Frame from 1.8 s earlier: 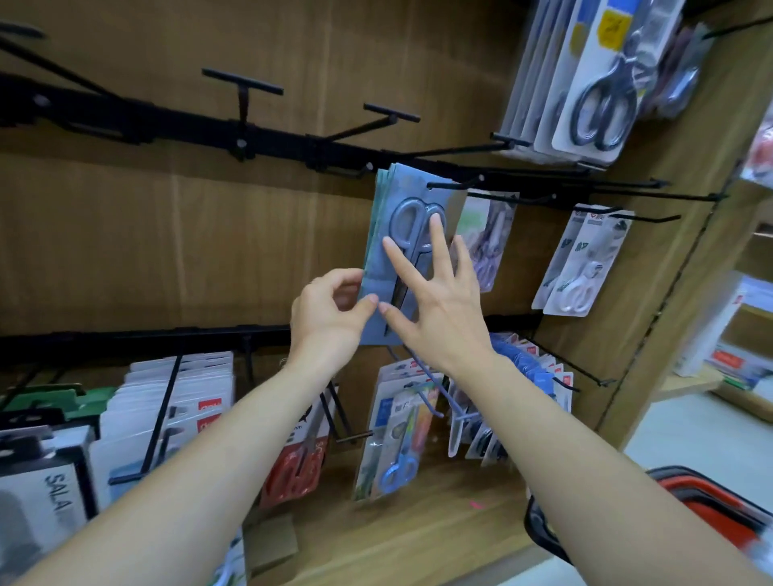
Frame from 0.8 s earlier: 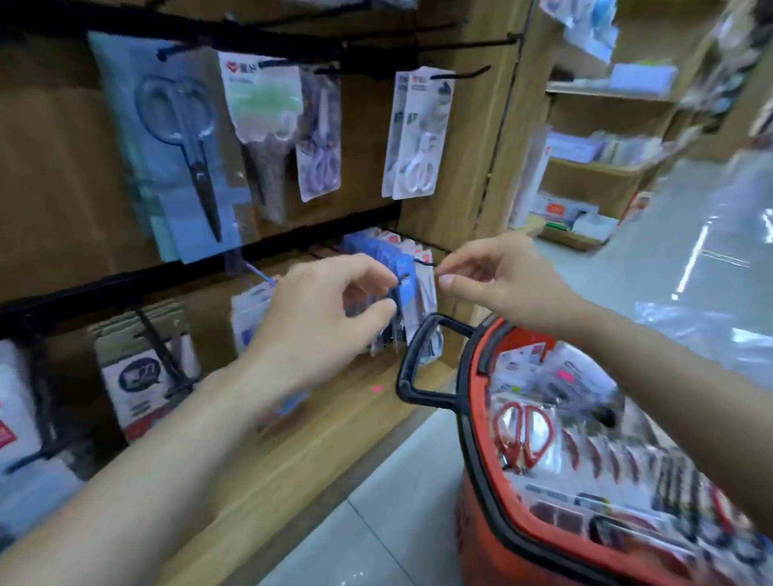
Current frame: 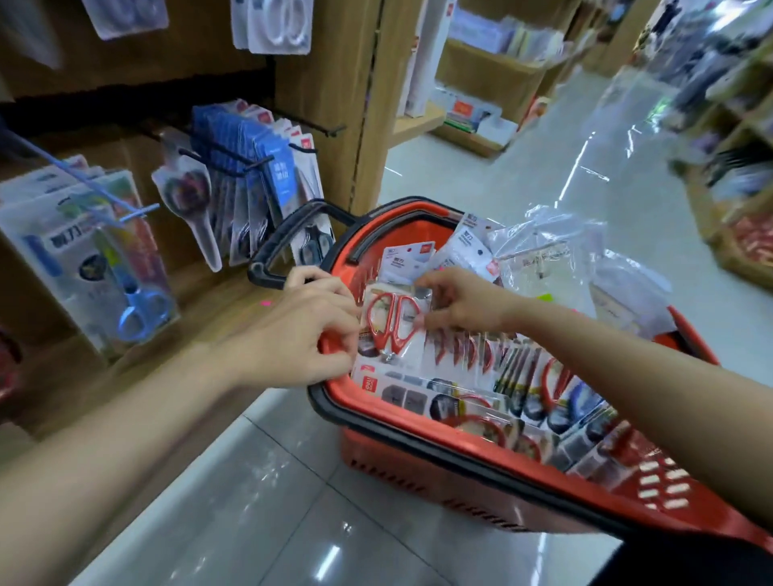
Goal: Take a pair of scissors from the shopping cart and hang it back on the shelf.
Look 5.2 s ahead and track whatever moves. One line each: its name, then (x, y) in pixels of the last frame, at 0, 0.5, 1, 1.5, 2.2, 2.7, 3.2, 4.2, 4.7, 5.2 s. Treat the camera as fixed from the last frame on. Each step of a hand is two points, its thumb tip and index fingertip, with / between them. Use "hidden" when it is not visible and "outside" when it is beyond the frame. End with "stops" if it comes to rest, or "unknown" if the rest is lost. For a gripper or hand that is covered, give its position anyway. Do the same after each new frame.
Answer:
red-handled scissors pack: hidden hidden hidden hidden hidden hidden hidden (452, 387) (498, 356) (470, 251)
red-handled scissors pack: (441, 408) (441, 408) (444, 409) (448, 357) (468, 345) (495, 284) (546, 313) (557, 314) (550, 315) (593, 291)
left hand: (344, 352)/(341, 364) (463, 407)/(408, 407) (460, 402)/(454, 365) (463, 363)/(451, 342) (492, 347)/(490, 313) (454, 262)/(450, 244) (559, 255)/(559, 231) (450, 357)/(456, 325) (472, 319)/(475, 307) (435, 230)/(415, 229)
right hand: (414, 324)/(418, 308) (491, 406)/(480, 372) (482, 420)/(477, 389) (518, 337)/(513, 302) (505, 325)/(508, 288) (551, 294)/(543, 272) (539, 322)/(530, 295) (554, 307)/(551, 286) (548, 311)/(545, 289) (598, 270)/(585, 259)

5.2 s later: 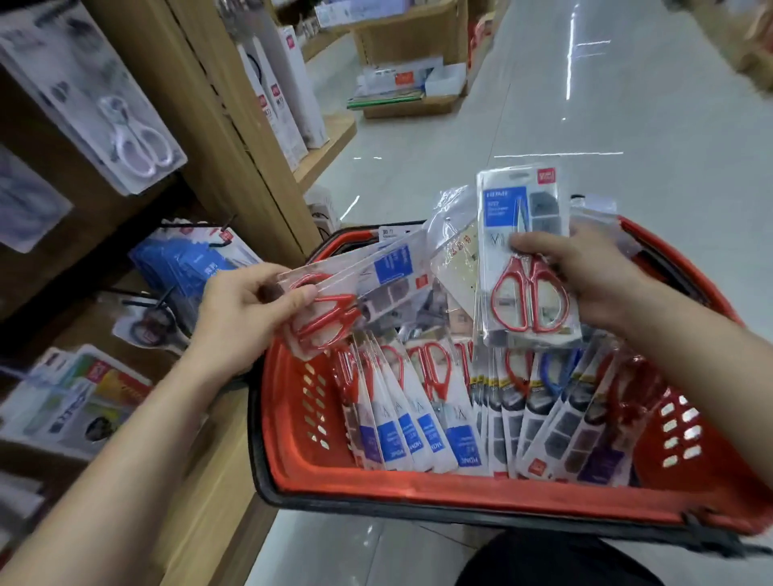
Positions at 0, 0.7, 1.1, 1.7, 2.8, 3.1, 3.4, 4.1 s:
red-handled scissors pack: (359, 294) (17, 306) outside hidden hidden hidden hidden hidden
red-handled scissors pack: hidden (140, 306) outside hidden hidden hidden hidden hidden
red-handled scissors pack: (525, 256) (223, 304) outside hidden hidden hidden hidden outside
left hand: (320, 289)/(308, 293) (131, 370)/(118, 362) outside unknown
right hand: (509, 242)/(499, 231) (184, 277)/(171, 277) outside unknown

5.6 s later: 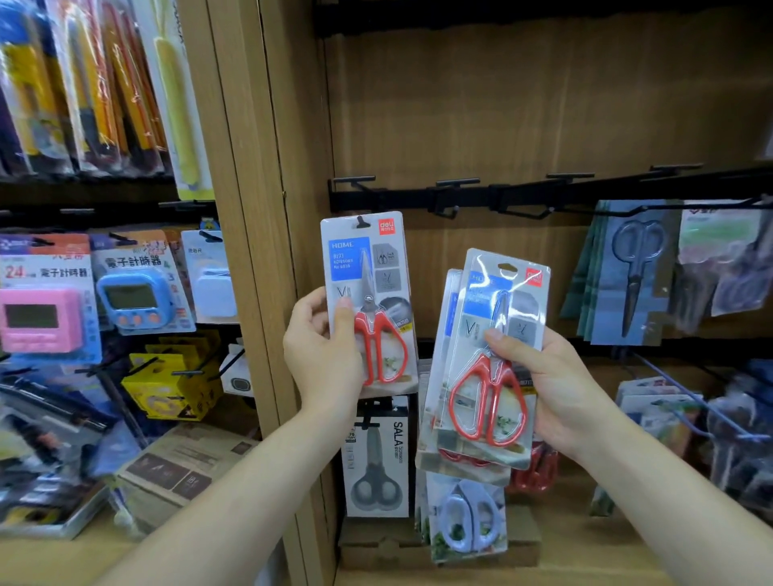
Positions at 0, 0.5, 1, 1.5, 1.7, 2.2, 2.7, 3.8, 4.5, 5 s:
red-handled scissors pack: (370, 304) (373, 286) (392, 266) (356, 251) (356, 251) hidden hidden hidden hidden hidden
red-handled scissors pack: (449, 369) (458, 385) (446, 380) (391, 358) (369, 304) (355, 285) (360, 286) (364, 282) (351, 278) (336, 293)
red-handled scissors pack: (495, 356) (509, 371) (514, 372) (436, 349) (401, 296) (378, 278) (383, 287) (394, 296) (407, 298) (351, 295)
left hand: (339, 293)/(327, 285) (404, 289)/(385, 238) (401, 275)/(396, 247) (295, 297)/(261, 235) (292, 297)/(263, 239) (310, 292)/(264, 241) (330, 287)/(297, 242) (339, 252)/(315, 203) (344, 269)/(345, 240) (302, 295)/(283, 237)
right hand: (491, 334)/(479, 315) (493, 343)/(494, 323) (490, 349)/(488, 326) (430, 339)/(430, 315) (406, 293)/(409, 271) (387, 272)/(394, 252) (392, 272)/(402, 253) (402, 279)/(408, 259) (418, 283)/(414, 263) (363, 275)/(363, 257)

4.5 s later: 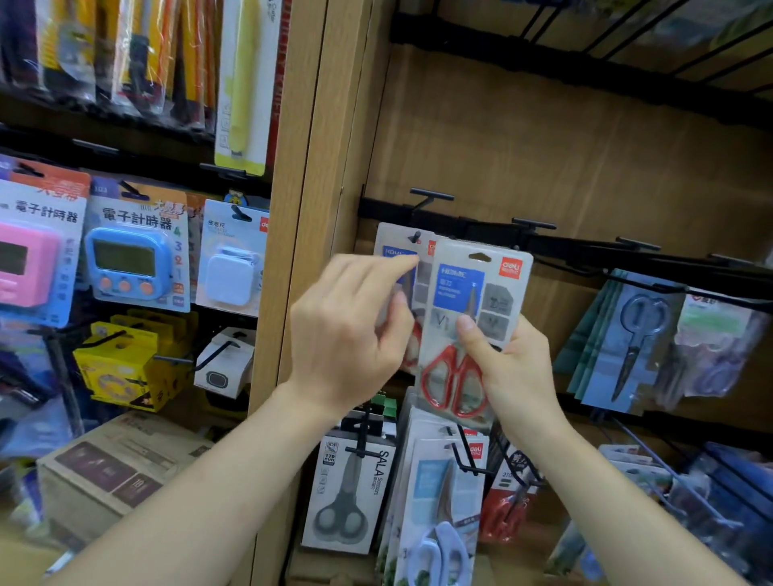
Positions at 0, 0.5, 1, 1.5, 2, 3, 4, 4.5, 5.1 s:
red-handled scissors pack: (402, 296) (379, 307) (357, 317) (357, 317) hidden hidden hidden hidden hidden
red-handled scissors pack: (469, 332) (412, 317) (411, 311) (417, 326) (397, 289) stops
left hand: (399, 284)/(404, 254) (334, 300)/(332, 235) (331, 299)/(329, 234) (331, 300)/(332, 237) (331, 301)/(332, 239) (551, 444)/(555, 442) outside outside outside
right hand: (463, 315)/(463, 293) (405, 294)/(407, 274) (404, 288)/(407, 273) (418, 284)/(415, 281) (386, 316)/(406, 274) (634, 488)/(622, 468) outside outside outside

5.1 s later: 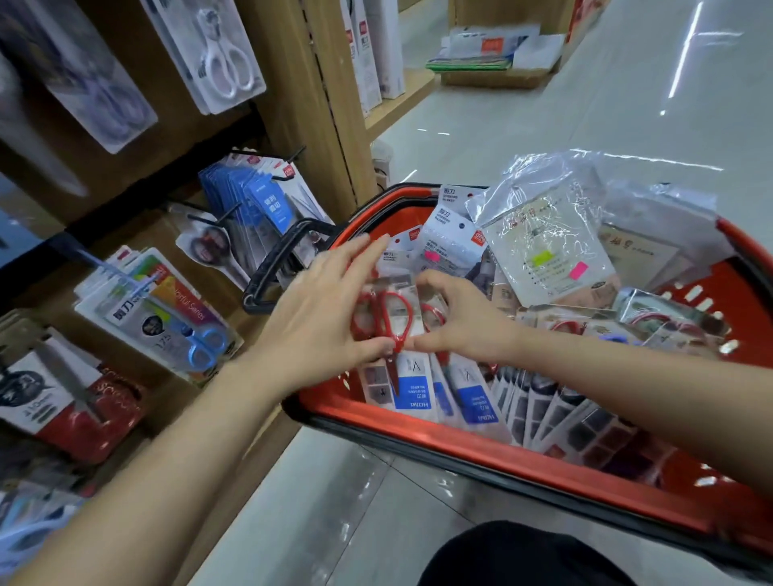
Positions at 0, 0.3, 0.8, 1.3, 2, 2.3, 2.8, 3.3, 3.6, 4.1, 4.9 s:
red-handled scissors pack: hidden hidden (396, 356) (399, 350) (46, 318) outside outside hidden hidden hidden hidden
red-handled scissors pack: hidden hidden hidden hidden (216, 315) (122, 327) hidden hidden hidden outside outside
bunch of red-handled scissors packs: (429, 356) (428, 367) (442, 376) (447, 302) (376, 197) (171, 326) outside outside outside outside outside
left hand: (393, 344)/(383, 239) (372, 340)/(386, 291) (371, 378)/(385, 318) (383, 331)/(371, 317) (64, 329)/(104, 320) outside/(5, 395) outside outside outside outside unknown
right hand: (406, 344)/(408, 298) (410, 355)/(402, 307) (398, 350)/(397, 306) (449, 269)/(449, 241) (391, 155)/(390, 150) (192, 254)/(171, 262) outside outside outside outside outside

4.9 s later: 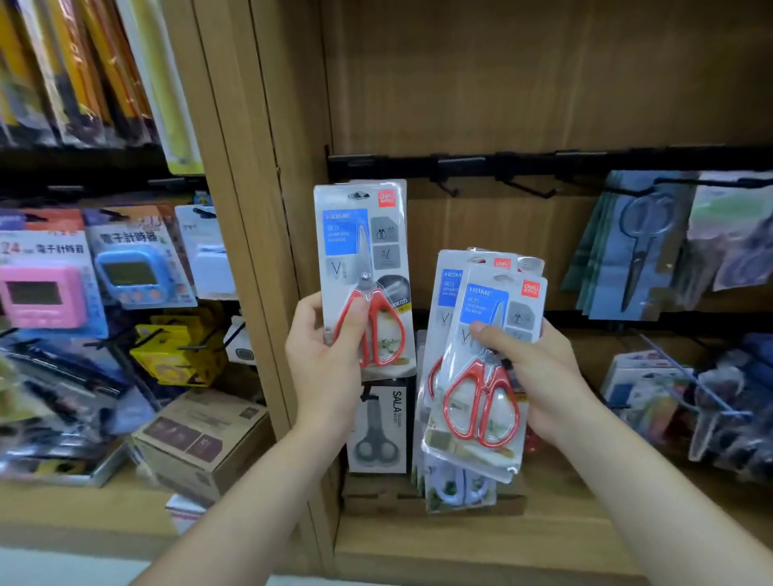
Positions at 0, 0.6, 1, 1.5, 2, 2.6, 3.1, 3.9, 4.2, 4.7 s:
red-handled scissors pack: (365, 280) (373, 268) (379, 247) (379, 247) (379, 247) (379, 247) (379, 247) hidden hidden hidden
red-handled scissors pack: (486, 372) (492, 372) (479, 371) (400, 331) (368, 306) (364, 287) (360, 270) hidden hidden hidden
red-handled scissors pack: (453, 338) (453, 345) (443, 342) (440, 354) (403, 328) (376, 371) (401, 447) (376, 278) (366, 269) (374, 249)
bunch of red-handled scissors packs: (483, 381) (490, 384) (488, 379) (473, 363) (459, 354) (460, 355) (500, 355) (481, 352) stops
left hand: (364, 298)/(351, 293) (379, 291)/(360, 296) (492, 388)/(450, 327) (400, 340)/(395, 332) (372, 327)/(352, 303) (360, 309)/(353, 313) (392, 434)/(384, 424) (356, 273)/(352, 270) (362, 292)/(315, 261) (394, 275)/(386, 228)
right hand: (473, 326)/(483, 305) (479, 332)/(482, 310) (470, 331)/(477, 313) (466, 334)/(464, 316) (465, 328)/(471, 311) (467, 328)/(474, 315) (504, 329)/(518, 317) (488, 326)/(495, 312) stops

